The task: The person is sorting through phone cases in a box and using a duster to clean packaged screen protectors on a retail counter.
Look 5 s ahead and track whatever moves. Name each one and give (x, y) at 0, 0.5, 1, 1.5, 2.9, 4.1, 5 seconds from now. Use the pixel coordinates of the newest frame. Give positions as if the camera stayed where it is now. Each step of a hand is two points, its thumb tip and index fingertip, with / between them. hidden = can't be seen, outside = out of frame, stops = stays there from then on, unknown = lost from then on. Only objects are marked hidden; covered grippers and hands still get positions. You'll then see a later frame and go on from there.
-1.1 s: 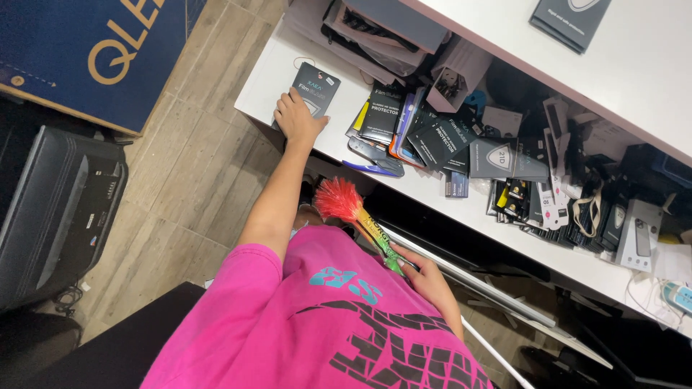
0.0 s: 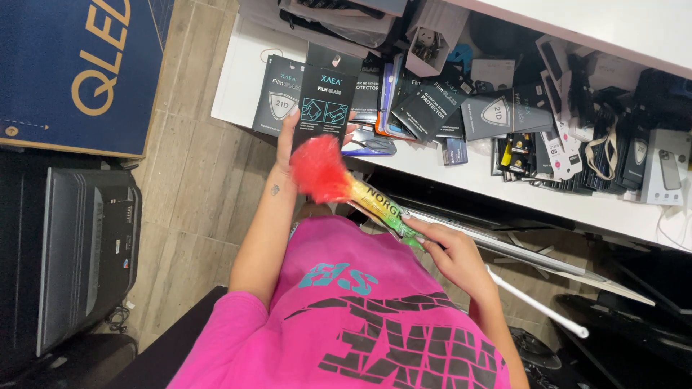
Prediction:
red feather duster with rainbow sleeve and white handle: (387, 212) (398, 212) (402, 209) (426, 183) (465, 161) (459, 168) (401, 221)
black XAEA screen protector package: (327, 99) (354, 110) (361, 117) (352, 157) (364, 150) (364, 148) (361, 124)
left hand: (299, 106)/(333, 102) (326, 124)/(351, 122) (335, 129)/(359, 134) (342, 138)/(372, 137) (356, 150)/(374, 137) (348, 139)/(376, 144) (338, 127)/(366, 130)
right hand: (424, 236)/(409, 215) (443, 237)/(422, 217) (449, 236)/(429, 216) (470, 217)/(453, 194) (493, 218)/(473, 194) (486, 227)/(466, 202) (453, 248)/(431, 229)

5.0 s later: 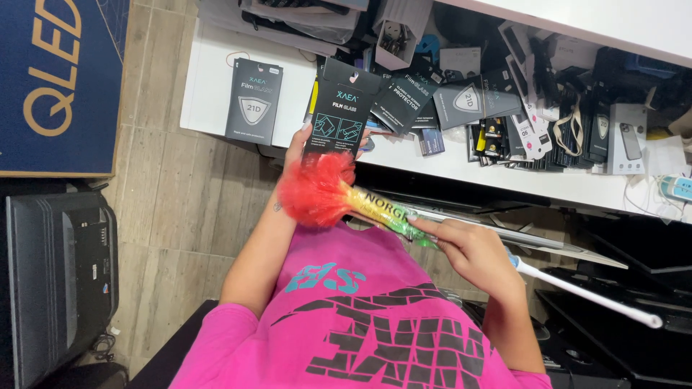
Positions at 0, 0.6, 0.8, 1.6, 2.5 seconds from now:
red feather duster with rainbow sleeve and white handle: (389, 213) (410, 181) (410, 174) (439, 174) (426, 177)
black XAEA screen protector package: (339, 119) (339, 119) (350, 120) (339, 164) (362, 164)
left hand: (316, 123)/(345, 124) (317, 123)/(344, 123) (331, 123)/(358, 133) (338, 153)/(354, 142) (353, 168)/(361, 140)
right hand: (442, 234)/(419, 218) (447, 225)/(425, 204) (457, 215)/(435, 191) (476, 216)/(459, 190) (477, 209)/(453, 188)

